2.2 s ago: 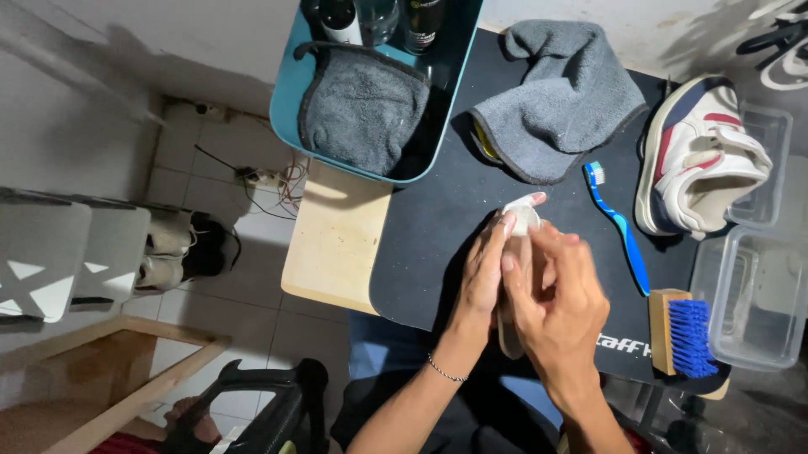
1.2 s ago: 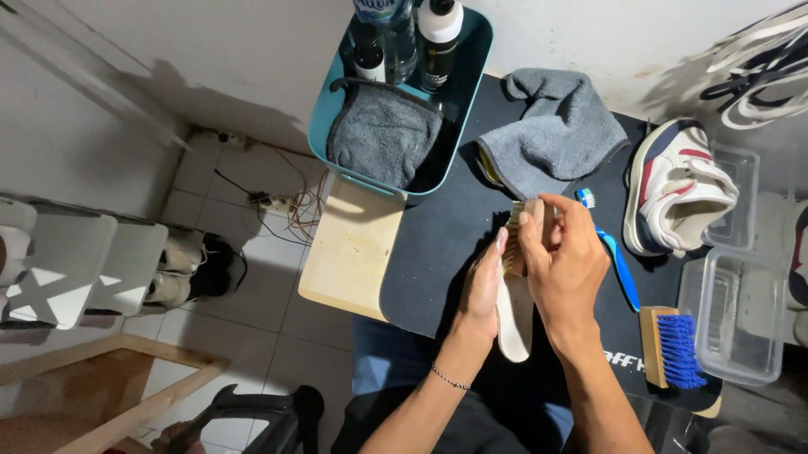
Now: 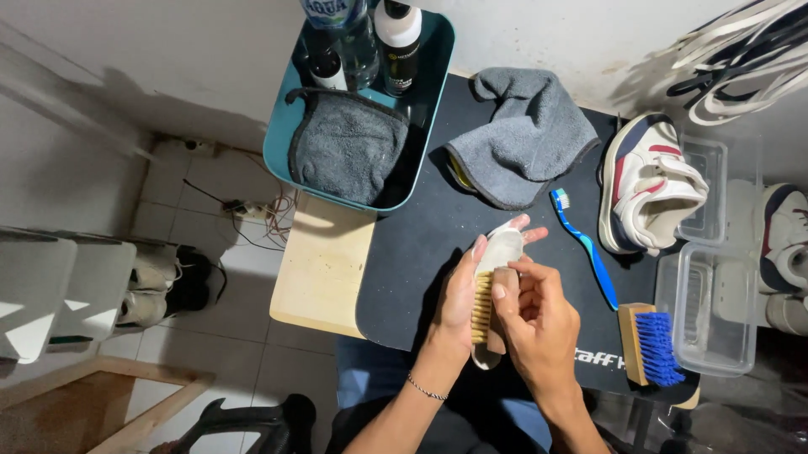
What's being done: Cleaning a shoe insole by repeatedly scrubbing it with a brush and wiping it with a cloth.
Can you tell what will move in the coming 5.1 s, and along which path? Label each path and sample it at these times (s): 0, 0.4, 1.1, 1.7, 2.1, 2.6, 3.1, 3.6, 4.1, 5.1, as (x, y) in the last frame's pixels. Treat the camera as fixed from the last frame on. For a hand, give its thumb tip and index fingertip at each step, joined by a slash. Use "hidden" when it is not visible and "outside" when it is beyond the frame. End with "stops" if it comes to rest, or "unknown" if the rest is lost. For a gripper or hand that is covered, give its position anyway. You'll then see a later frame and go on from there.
white shoe insole: (492, 288) (490, 283) (486, 284) (489, 290) (489, 298) (492, 297) (498, 302) (494, 301) (501, 305) (499, 308)
wooden brush with yellow bristles: (494, 309) (492, 309) (490, 343) (512, 359) (560, 334) (499, 280) (503, 293) (496, 307) (506, 325) (505, 329)
left hand: (485, 236)/(530, 219) (475, 231)/(521, 217) (468, 223)/(519, 220) (464, 217)/(528, 218) (449, 218)/(529, 212) (501, 224)/(511, 209) (509, 227)/(524, 218) (472, 237)/(521, 223) (505, 245)/(518, 220) (500, 236)/(525, 233)
right hand: (499, 288)/(513, 269) (491, 295)/(506, 271) (478, 335)/(495, 310) (513, 340)/(513, 317) (577, 314)/(581, 287) (497, 257)/(519, 241) (494, 273)/(517, 256) (501, 288)/(515, 271) (501, 311)/(521, 290) (501, 309)/(512, 295)

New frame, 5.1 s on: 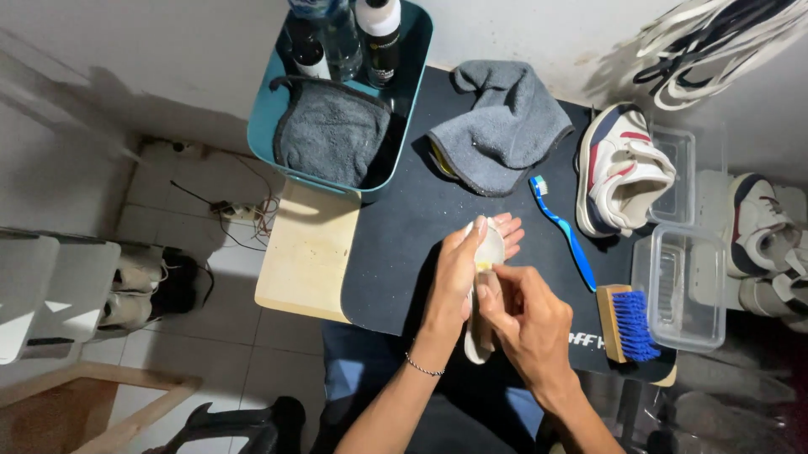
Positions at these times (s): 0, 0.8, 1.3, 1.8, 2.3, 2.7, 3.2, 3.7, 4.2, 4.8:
white shoe insole: (482, 288) (480, 262) (468, 250) (480, 247) (510, 252) (487, 248) (492, 257) (481, 250) (470, 239) (472, 241)
wooden brush with yellow bristles: (487, 306) (575, 279) (566, 296) (574, 285) (603, 274) (595, 277) (563, 282) (512, 298) (479, 287) (486, 316)
left hand: (484, 216)/(509, 216) (420, 203)/(461, 178) (395, 207)/(442, 178) (411, 209)/(457, 184) (419, 220)/(534, 229) (442, 230)/(478, 225) (487, 283)/(501, 194) (472, 209)/(498, 183) (459, 207)/(471, 174) (463, 205)/(493, 185)
right hand: (484, 287)/(495, 275) (606, 259)/(580, 235) (589, 271)/(561, 252) (604, 265)/(578, 242) (640, 266)/(617, 234) (636, 266)/(611, 232) (602, 266)/(587, 241) (527, 283)/(536, 261) (480, 268)/(488, 253) (489, 292)/(485, 279)

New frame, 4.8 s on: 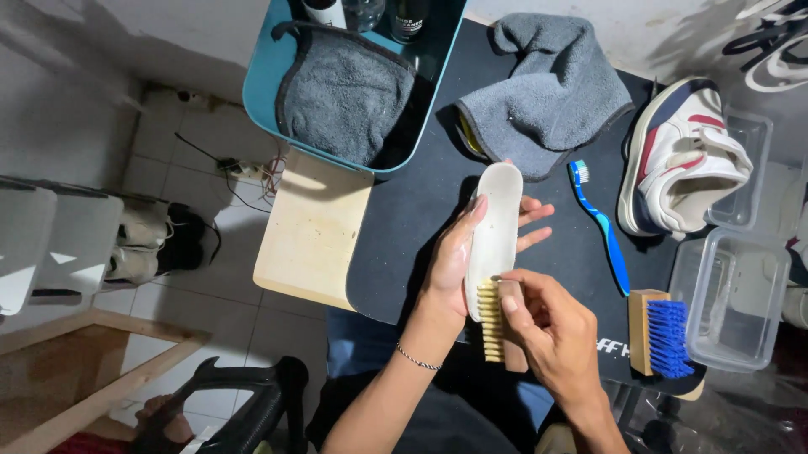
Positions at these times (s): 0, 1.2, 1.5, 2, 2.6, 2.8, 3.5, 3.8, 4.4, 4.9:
white shoe insole: (492, 240) (505, 224) (502, 227) (501, 233) (496, 232) (506, 250) (497, 300) (492, 303) (495, 304) (487, 303)
wooden brush with yellow bristles: (501, 323) (511, 247) (504, 276) (487, 301) (489, 302) (544, 188) (515, 267) (503, 291) (522, 247) (608, 261)
left hand: (486, 198)/(522, 174) (501, 204)/(521, 218) (491, 202)/(543, 208) (488, 201)/(532, 193) (486, 193)/(528, 176) (506, 209)/(545, 201) (497, 219)/(528, 188) (503, 223)/(556, 208) (524, 220)/(538, 204) (492, 225)/(554, 214)
right hand: (507, 298)/(503, 281) (523, 214)/(537, 200) (508, 251)/(519, 232) (498, 275)/(505, 257) (492, 276)/(507, 259) (564, 155)/(575, 147) (516, 240)/(523, 215) (510, 266)/(516, 246) (540, 214)/(548, 202) (654, 235)/(637, 219)

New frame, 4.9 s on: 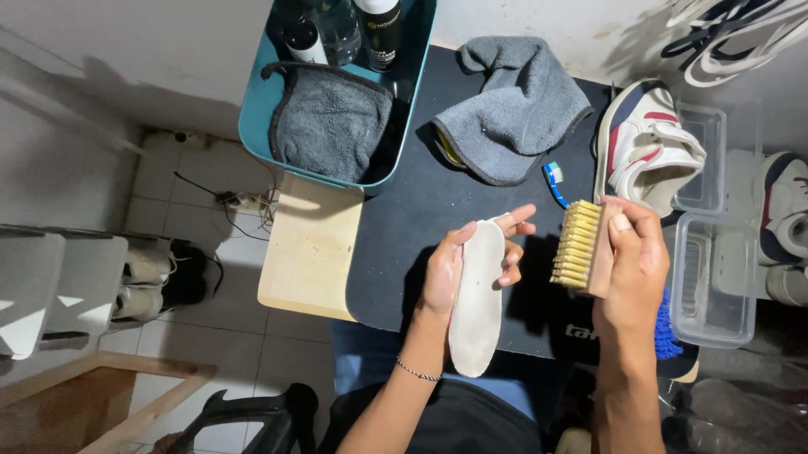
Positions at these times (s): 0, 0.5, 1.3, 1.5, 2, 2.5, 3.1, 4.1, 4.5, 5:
white shoe insole: (477, 298) (487, 284) (477, 288) (480, 282) (480, 289) (476, 272) (469, 266) (468, 270) (469, 280) (494, 257)
wooden brush with yellow bristles: (585, 247) (500, 247) (492, 256) (496, 299) (610, 219) (511, 309) (481, 322) (502, 224) (481, 292) (524, 228)
left hand: (473, 224)/(530, 209) (487, 224)/(500, 207) (495, 205)/(526, 199) (474, 215)/(516, 196) (465, 220)/(506, 196) (462, 211)/(490, 181) (457, 211)/(489, 188) (466, 216)/(501, 216) (467, 224)/(488, 188) (498, 255)/(503, 215)
right hand: (620, 218)/(605, 206) (503, 218)/(522, 204) (496, 229)/(509, 218) (501, 275)/(514, 264) (642, 190)/(623, 185) (512, 294)/(511, 258) (480, 305)/(489, 278) (511, 202)/(526, 180) (476, 269)/(486, 245) (529, 208)/(542, 183)

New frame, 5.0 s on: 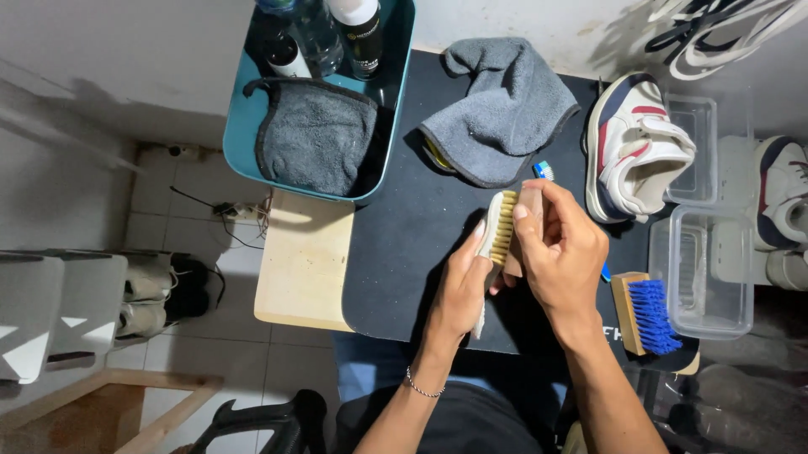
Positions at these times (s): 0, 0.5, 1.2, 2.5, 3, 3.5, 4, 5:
white shoe insole: (486, 259) (489, 266) (487, 273) (467, 243) (466, 241) (468, 237) (464, 248) (469, 240)
wooden brush with yellow bristles: (514, 230) (517, 239) (512, 228) (471, 319) (466, 334) (460, 290) (469, 251) (481, 294)
left hand: (489, 257)/(494, 217) (491, 257)/(497, 216) (485, 254)/(501, 227) (463, 221)/(495, 193) (456, 226)/(492, 191) (447, 212)/(482, 215) (460, 216)/(493, 199) (462, 230)/(479, 195)
right hand: (517, 209)/(529, 184) (527, 215)/(535, 195) (510, 206)/(521, 185) (467, 301)/(481, 279) (465, 316)/(472, 295) (461, 268)/(474, 251) (468, 227)/(485, 210) (480, 273)/(500, 257)

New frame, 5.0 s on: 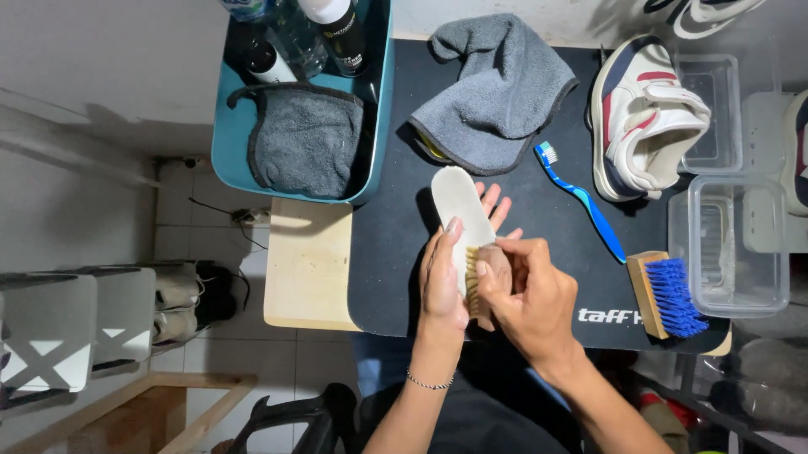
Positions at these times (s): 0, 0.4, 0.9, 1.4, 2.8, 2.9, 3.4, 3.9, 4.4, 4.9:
white shoe insole: (468, 232) (479, 239) (480, 237) (481, 247) (458, 251) (459, 257) (445, 272) (435, 268) (425, 264) (432, 277)
wooden brush with yellow bristles: (485, 286) (515, 214) (544, 207) (562, 174) (565, 259) stops
grey and yellow cloth: (494, 95) (494, 95) (494, 95) (494, 95) (494, 95) (494, 95) (529, 149) (462, 213) (533, 286) (515, 277)
left hand: (460, 222)/(477, 184) (474, 219)/(477, 210) (471, 226)/(496, 200) (466, 229)/(494, 205) (407, 238)/(465, 204) (410, 240)/(463, 207) (409, 259)/(423, 195) (414, 225)/(441, 204) (372, 218)/(424, 160) (392, 238)/(425, 186)
right hand: (483, 265)/(503, 246) (517, 186)/(543, 164) (555, 177)/(577, 164) (576, 145)/(609, 130) (537, 148)/(581, 104) (538, 125)/(590, 82) (604, 175)/(615, 158) (444, 302)/(429, 241) (612, 305)/(564, 258) (521, 296)/(529, 281)

